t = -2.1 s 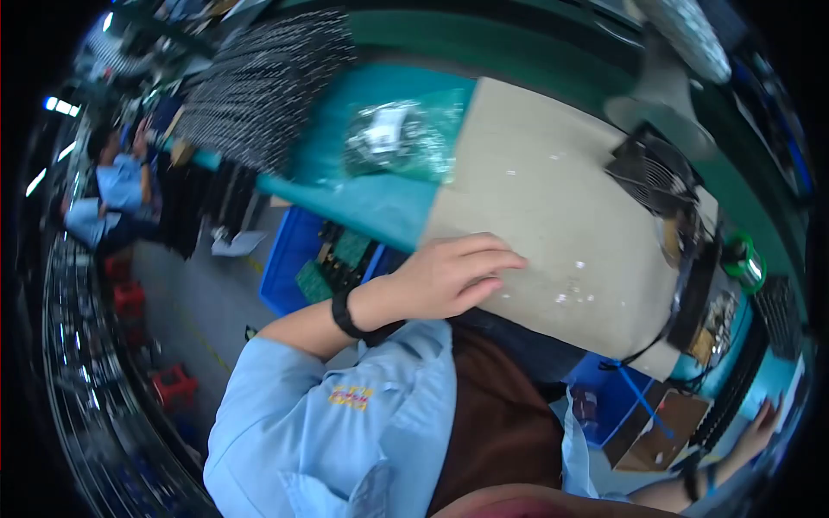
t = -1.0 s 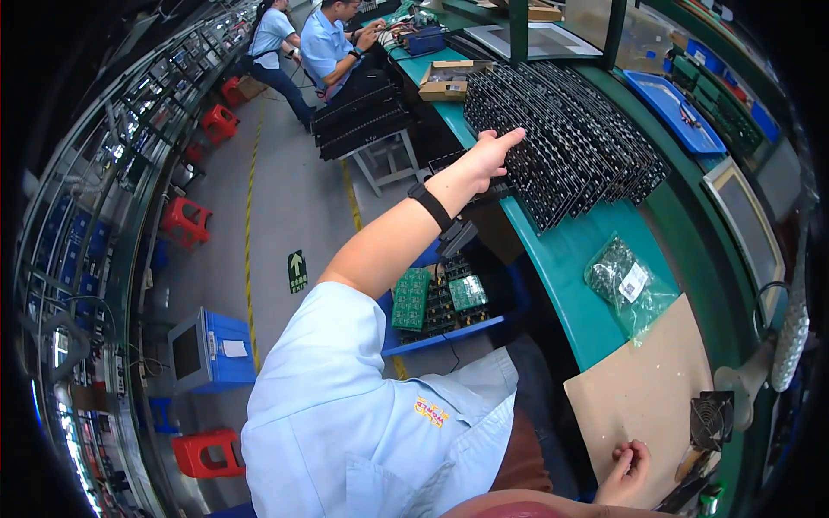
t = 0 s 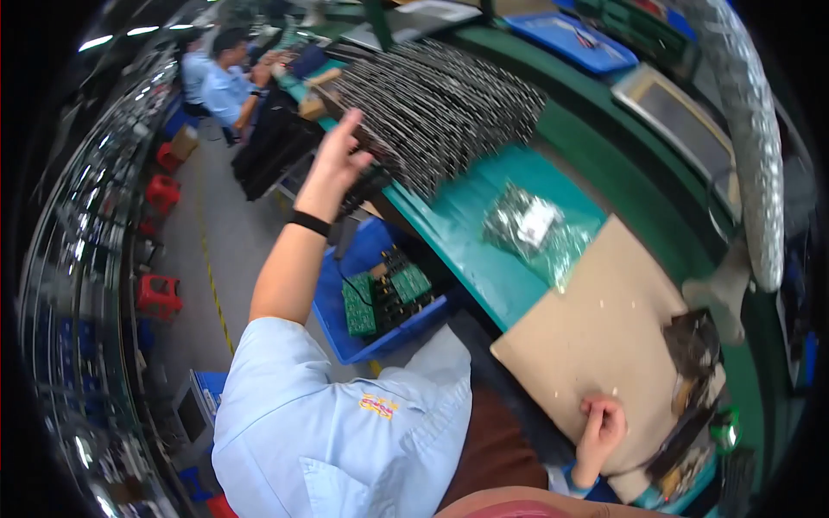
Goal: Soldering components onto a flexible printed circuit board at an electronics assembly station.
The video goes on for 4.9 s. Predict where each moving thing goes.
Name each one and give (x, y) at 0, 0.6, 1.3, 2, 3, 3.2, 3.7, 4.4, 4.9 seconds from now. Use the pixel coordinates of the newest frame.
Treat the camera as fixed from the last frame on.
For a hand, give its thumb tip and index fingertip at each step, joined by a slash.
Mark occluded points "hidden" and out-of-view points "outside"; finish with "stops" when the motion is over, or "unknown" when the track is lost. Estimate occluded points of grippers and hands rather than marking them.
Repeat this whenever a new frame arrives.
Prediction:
black keyboard circuit board: (356, 132) (376, 165) (325, 205) (298, 186) (607, 436) (602, 450) (643, 389) (554, 248) (498, 285)
left hand: (355, 113)/(357, 115) (329, 182)/(371, 136) (285, 244)/(342, 177) (260, 294)/(339, 182) (508, 408)/(583, 410) (517, 411)/(589, 430) (496, 402)/(545, 372) (558, 307)/(582, 275) (513, 332)/(539, 318)
right hand: (598, 403)/(595, 405) (564, 272)/(564, 253) (536, 233)/(539, 227) (541, 242)/(546, 229) (638, 501)/(626, 488) (619, 506)/(608, 494) (642, 481)/(638, 468) (629, 427)/(646, 412) (617, 406)/(626, 395)

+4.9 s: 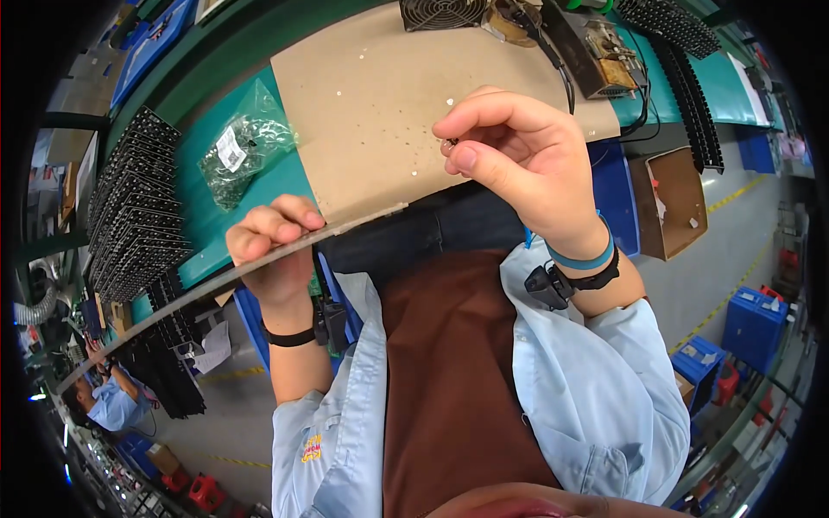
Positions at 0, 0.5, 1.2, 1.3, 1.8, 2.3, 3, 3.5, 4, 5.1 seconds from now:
black keyboard circuit board: (214, 285) (315, 304) (316, 304) (315, 308) (312, 306) (308, 312) (303, 314) (302, 318) (301, 321) (291, 321)
small metal connector: (452, 140) (449, 169) (425, 189) (426, 190) (415, 196) (417, 221) (417, 228) stops
left hand: (282, 278)/(266, 243) (305, 286)/(306, 281) (295, 292)/(307, 283) (295, 294)/(307, 284) (298, 291)/(308, 281) (296, 294)/(308, 285) (300, 294)/(311, 283) (302, 297)/(312, 279) (304, 298)/(315, 280) (313, 278)/(314, 240)
right hand: (459, 150)/(444, 130) (457, 173)/(440, 151) (435, 195)/(420, 173) (433, 196)/(418, 177) (435, 202)/(419, 195) (431, 217)/(410, 208) (427, 228)/(411, 219) (426, 228)/(410, 219) (427, 229)/(411, 220) (431, 223)/(411, 219)

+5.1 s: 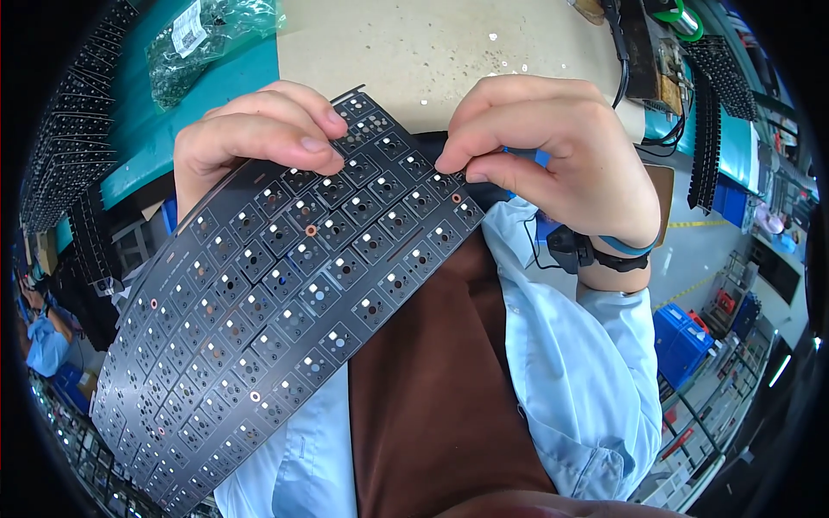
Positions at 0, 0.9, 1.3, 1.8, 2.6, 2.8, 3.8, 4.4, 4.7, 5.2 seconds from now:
black keyboard circuit board: (262, 295) (264, 294) (267, 295) (212, 283) hidden (233, 54) (198, 269) (44, 254) (36, 224) (45, 241)
small metal connector: (460, 175) (457, 167) (454, 168) (468, 125) hidden hidden hidden outside outside outside
left hand: (302, 221)/(316, 156) (312, 216)/(317, 150) (311, 217)/(316, 152) (276, 211)/(281, 140) (305, 124)/(315, 15) (377, 76)/outside (372, 110)/(355, 27) (323, 124)/outside (326, 127)/outside (322, 119)/(231, 4)
right hand: (482, 169)/(464, 158) (479, 167)/(464, 152) (476, 168)/(457, 153) (483, 137)/(477, 113) outside outside (499, 2)/outside (387, 25)/outside (403, 29)/outside (396, 15)/outside

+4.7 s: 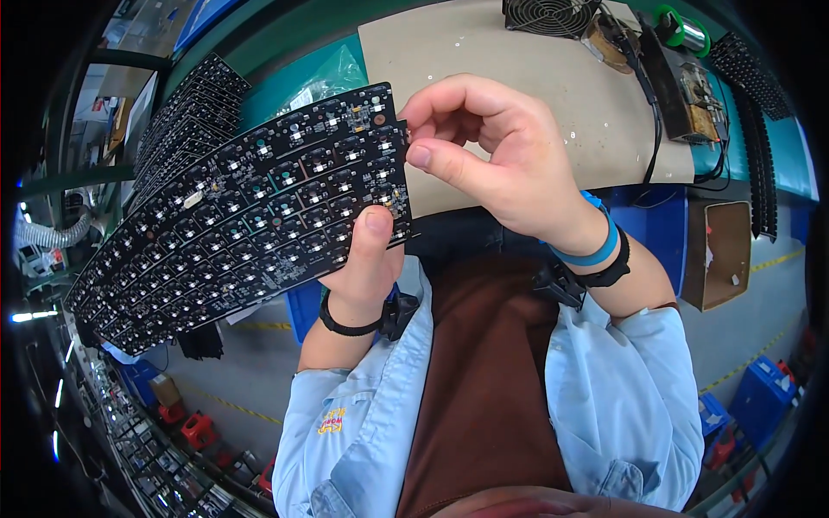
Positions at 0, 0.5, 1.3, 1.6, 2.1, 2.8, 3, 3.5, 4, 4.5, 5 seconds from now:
black keyboard circuit board: (233, 227) (235, 236) (229, 217) (225, 234) (227, 224) (220, 203) (176, 171) (173, 176) (174, 174) (106, 188) (105, 206)
small metal connector: (408, 133) (405, 126) (401, 119) (393, 125) (392, 121) (381, 122) (328, 94) (320, 89) (311, 89) (240, 93) (252, 96)
left hand: (381, 210)/(330, 133) (382, 206)/(330, 136) (368, 197)/(333, 132) (367, 205)/(326, 139) (369, 197)/(309, 132) (350, 197)/(302, 118) (277, 182)/(270, 97) (263, 187)/(265, 93) (255, 210)/(258, 94) (211, 276)/(189, 102) (224, 269)/(200, 106)
right hand: (416, 153)/(404, 120) (409, 148)/(398, 117) (401, 133)/(397, 114) (395, 137)/(391, 112) (404, 135)/(398, 106) (411, 129)/(403, 104) unknown

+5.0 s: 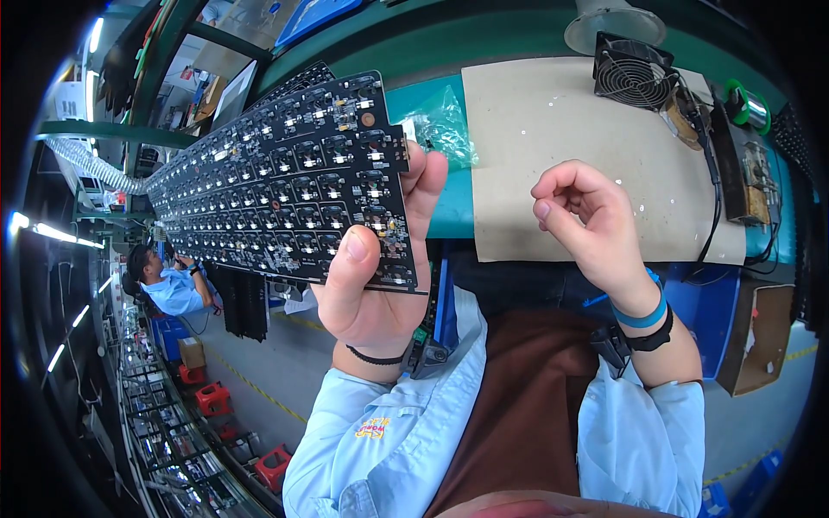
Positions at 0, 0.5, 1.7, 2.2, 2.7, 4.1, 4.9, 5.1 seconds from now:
black keyboard circuit board: (266, 192) (254, 207) (204, 254) (173, 269) (199, 280) (326, 179) (489, 131) (449, 138)
small metal connector: (404, 150) (421, 156) (257, 308) (241, 358) hidden hidden hidden hidden
black-handled soldering iron: (700, 129) (700, 129) hidden hidden hidden (718, 143) (790, 238) (775, 223)
left hand: (360, 266)/(359, 142) (371, 242)/(358, 145) (209, 260)/(196, 246) (191, 306)/(162, 280) (280, 344)/(267, 198) (465, 173)/(444, 115) (569, 146)/(557, 98) (544, 154)/(529, 112)
right hand: (540, 204)/(540, 194) (541, 206)/(541, 196) (556, 213)/(556, 204) (555, 210)/(555, 201) (589, 237)/(590, 232) (736, 196)/(720, 162) (774, 250)/(771, 215) (764, 248)/(758, 207)

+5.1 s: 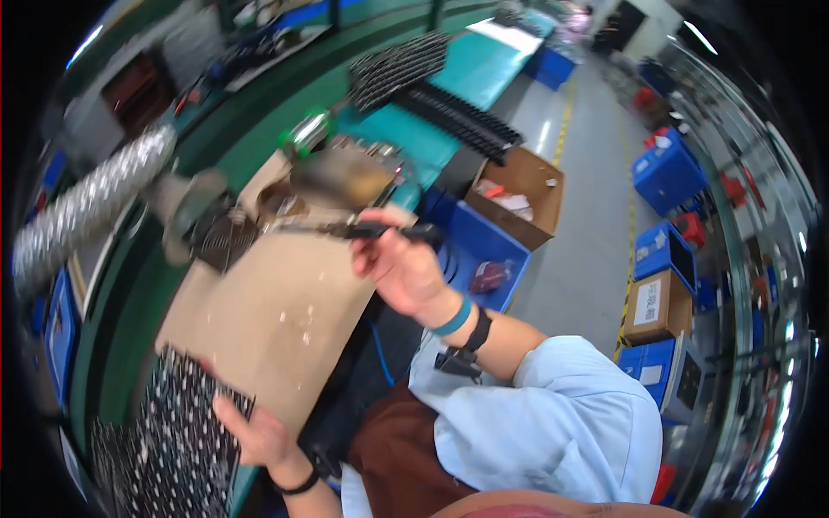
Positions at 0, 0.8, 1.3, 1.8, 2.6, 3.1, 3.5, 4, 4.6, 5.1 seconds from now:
black keyboard circuit board: (179, 453) (189, 487) (192, 493) (195, 490) (200, 487) (200, 488) (201, 489) (201, 489) (206, 485) (206, 480)
black-handled soldering iron: (356, 231) (316, 329) (326, 254) (291, 377) (286, 382) (284, 382) (280, 383) (280, 383) (279, 387) (289, 389)
left hand: (220, 402)/(192, 381) (230, 419)/(185, 405) (230, 426)/(181, 418) (232, 425)/(191, 414) (235, 426)/(204, 411) (235, 428)/(209, 413) (235, 427)/(212, 411) (236, 429)/(212, 414) (238, 426)/(214, 408) (239, 419)/(214, 398)
right hand: (393, 233)/(364, 213) (355, 357)/(331, 310) (318, 266)/(319, 238) (322, 413)/(302, 366) (317, 420)/(297, 372) (317, 418)/(296, 370) (316, 422)/(294, 372) (317, 423)/(293, 371) (313, 429)/(291, 374) (318, 435)/(299, 377)

